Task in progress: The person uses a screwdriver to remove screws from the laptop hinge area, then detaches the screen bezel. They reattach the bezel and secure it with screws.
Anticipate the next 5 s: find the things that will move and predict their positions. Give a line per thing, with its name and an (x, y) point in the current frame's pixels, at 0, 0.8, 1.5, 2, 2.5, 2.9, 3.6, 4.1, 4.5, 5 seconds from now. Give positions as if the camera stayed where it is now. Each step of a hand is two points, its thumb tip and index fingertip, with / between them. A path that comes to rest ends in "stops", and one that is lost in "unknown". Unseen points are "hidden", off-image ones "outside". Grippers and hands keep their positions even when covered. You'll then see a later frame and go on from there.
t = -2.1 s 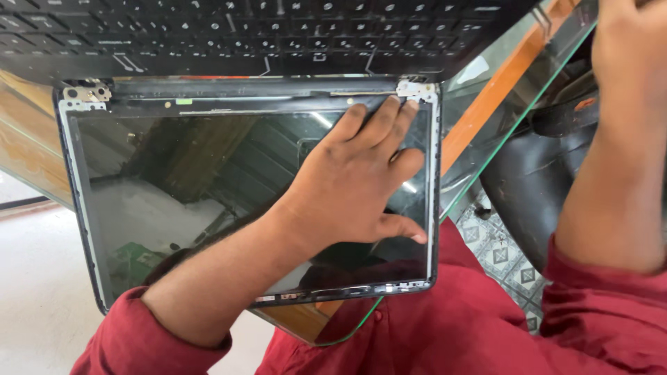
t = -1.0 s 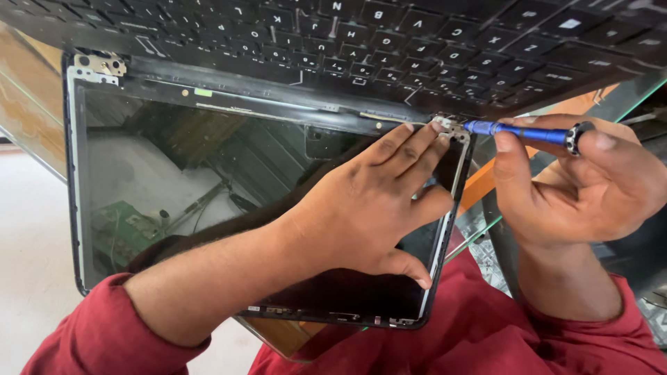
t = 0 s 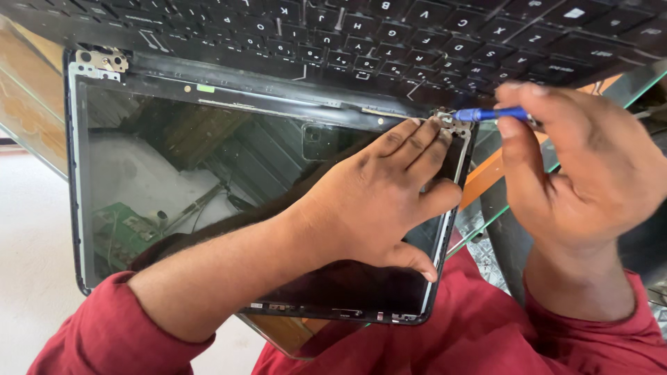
black laptop with picture on lid: (271, 133) (270, 136) (273, 134) (272, 136) (270, 134) (272, 135) (293, 134) (289, 137) (282, 145) (279, 145)
blue precision screwdriver: (492, 115) (485, 119) (487, 120) (471, 120) (487, 114) (481, 118) (537, 198) (533, 200) (502, 201) (535, 179)
left hand: (437, 275)/(437, 185) (441, 280)/(435, 183) (438, 279)/(436, 185) (439, 280)/(435, 186) (430, 283)/(442, 188) (426, 278)/(443, 186) (437, 254)/(439, 172) (431, 269)/(469, 176) (432, 270)/(473, 174) (421, 170)/(414, 121)
right hand: (505, 114)/(525, 94) (488, 117)/(512, 87) (508, 117)/(516, 93) (491, 113)/(514, 101) (503, 120)/(519, 99) (503, 112)/(525, 98) (541, 166)/(596, 126) (529, 170)/(580, 130) (501, 170)/(539, 126) (552, 189)/(581, 193)

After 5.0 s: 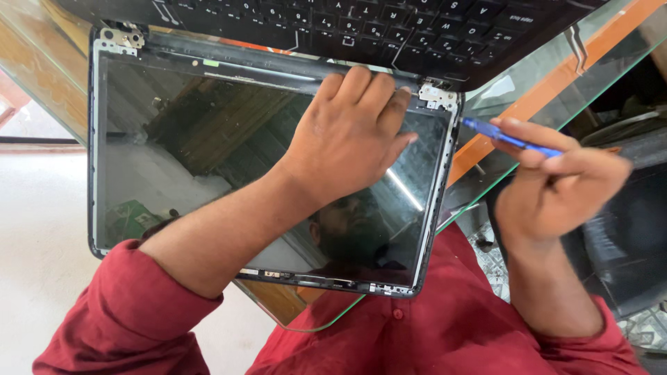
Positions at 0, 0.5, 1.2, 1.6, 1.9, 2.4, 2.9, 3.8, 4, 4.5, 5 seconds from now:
black laptop with picture on lid: (276, 115) (272, 117) (270, 119) (277, 119) (280, 113) (291, 109) (290, 113) (319, 87) (336, 100) (329, 103) (332, 96)
blue precision screwdriver: (516, 141) (475, 104) (477, 98) (519, 122) (520, 145) (506, 124) (545, 177) (499, 13) (548, 27) (533, 170) (559, 182)
left hand: (410, 140)/(401, 91) (418, 156)/(404, 89) (420, 160)/(404, 90) (420, 164)/(415, 104) (427, 150)/(427, 90) (436, 141)/(435, 77) (435, 148)/(436, 114) (477, 155)/(464, 155) (489, 170)/(476, 173) (503, 182)/(504, 165) (448, 125)/(456, 102)
right hand: (530, 147)/(560, 153) (482, 97)/(488, 112) (495, 91)/(490, 111) (515, 106)/(514, 118) (507, 133)/(508, 96) (485, 136)/(467, 90) (551, 129)/(533, 103) (491, 21)/(511, 7) (525, 42)/(536, 30) (496, 159)/(493, 172) (522, 161)/(507, 156)

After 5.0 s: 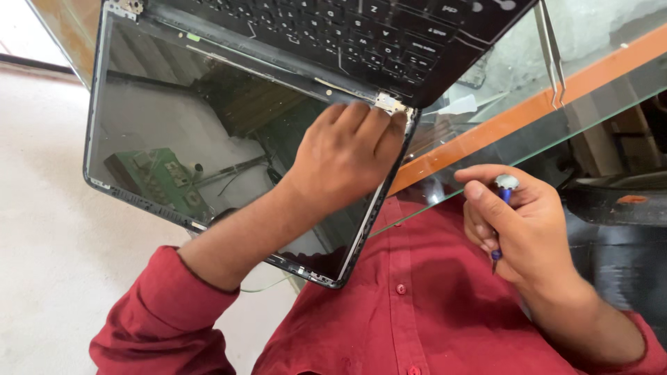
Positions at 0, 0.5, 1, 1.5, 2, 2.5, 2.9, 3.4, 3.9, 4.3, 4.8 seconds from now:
black laptop with picture on lid: (266, 89) (273, 86) (260, 96) (257, 90) (252, 92) (236, 92) (228, 92) (229, 90) (227, 93) stops
blue precision screwdriver: (501, 219) (500, 229) (492, 232) (489, 237) (491, 225) (528, 176) (453, 121) (448, 115) (426, 114) (433, 106) (419, 108)
left hand: (392, 137)/(399, 116) (394, 141)/(395, 111) (390, 140)/(382, 125) (387, 154)/(400, 110) (379, 145)/(399, 103) (374, 150)/(394, 115) (375, 152)/(399, 112) stops
right hand: (471, 189)/(459, 180) (469, 214)/(460, 208) (461, 219)/(452, 211) (461, 220)/(453, 210) (504, 207)/(475, 167) (543, 183)/(597, 148) (461, 125)/(509, 122) (455, 118)/(495, 107) (446, 114)/(448, 93) (443, 110)/(454, 79) (428, 110)/(433, 87)

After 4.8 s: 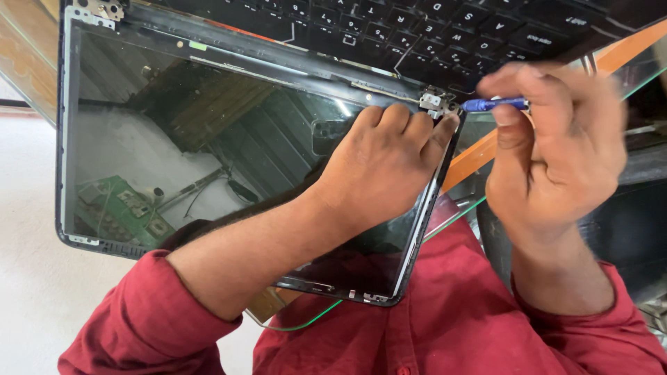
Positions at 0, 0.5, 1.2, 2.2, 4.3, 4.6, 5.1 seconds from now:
black laptop with picture on lid: (269, 112) (267, 114) (272, 112) (275, 117) hidden (485, 132) (383, 250)
blue precision screwdriver: (495, 104) (511, 98) (503, 97) (506, 97) outside stops
left hand: (427, 155)/(448, 110) (434, 163)/(447, 112) (424, 148)/(436, 98) (421, 141)/(436, 96) unknown
right hand: (498, 106)/(522, 81) (517, 100)/(544, 72) (513, 104)/(532, 68) (509, 110)/(538, 80) outside (561, 76)/(569, 12) (492, 164)/(473, 156)

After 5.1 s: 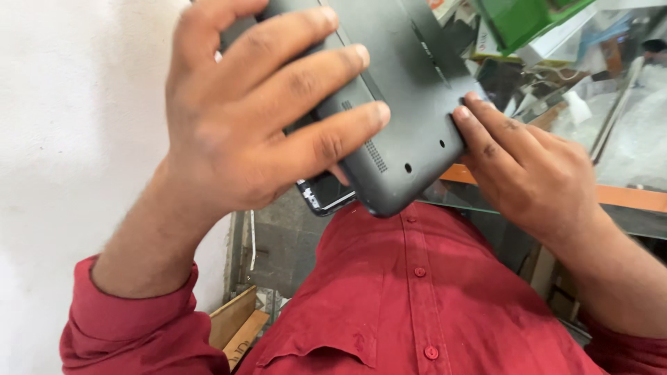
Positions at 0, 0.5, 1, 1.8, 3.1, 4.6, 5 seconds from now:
black laptop with picture on lid: (370, 73) (323, 59) (329, 48) (337, 54) (277, 76) (248, 100) (252, 96)
left hand: (338, 141)/(371, 111) (309, 179)/(322, 168) (313, 191)/(327, 178) (304, 197)/(331, 185) (43, 55)/(100, 38) (129, 70)/(138, 62) (136, 76)/(140, 61)
right hand: (468, 143)/(461, 106) (435, 157)/(411, 141) (426, 164)/(406, 143) (427, 165)/(407, 140) (430, 199)/(446, 165) (551, 231)/(560, 107) (506, 244)/(535, 83)

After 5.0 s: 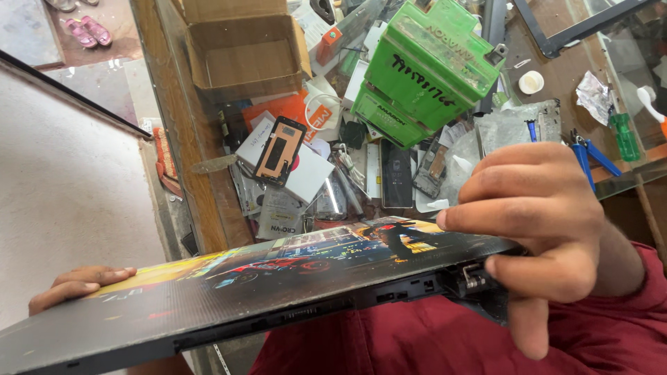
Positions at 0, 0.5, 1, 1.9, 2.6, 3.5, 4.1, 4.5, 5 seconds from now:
black laptop with picture on lid: (266, 286) (267, 282) (276, 281) (284, 283) (283, 278) (271, 272) (247, 283) (278, 290) (244, 263)
left hand: (102, 305)/(93, 285) (121, 306)/(95, 286) (150, 306)/(107, 278) (129, 267)/(143, 257) (119, 280)/(133, 264) (101, 289)/(91, 265) (81, 303)/(91, 277) (88, 296)/(89, 271) outside/(65, 320)
right hand: (544, 353)/(497, 249) (559, 334)/(495, 251) (560, 309)/(549, 243) (548, 301)/(544, 245) (473, 258)/(496, 250) (568, 309)/(505, 246) (496, 256)/(505, 248) (593, 275)/(569, 208) (531, 249)/(495, 197)

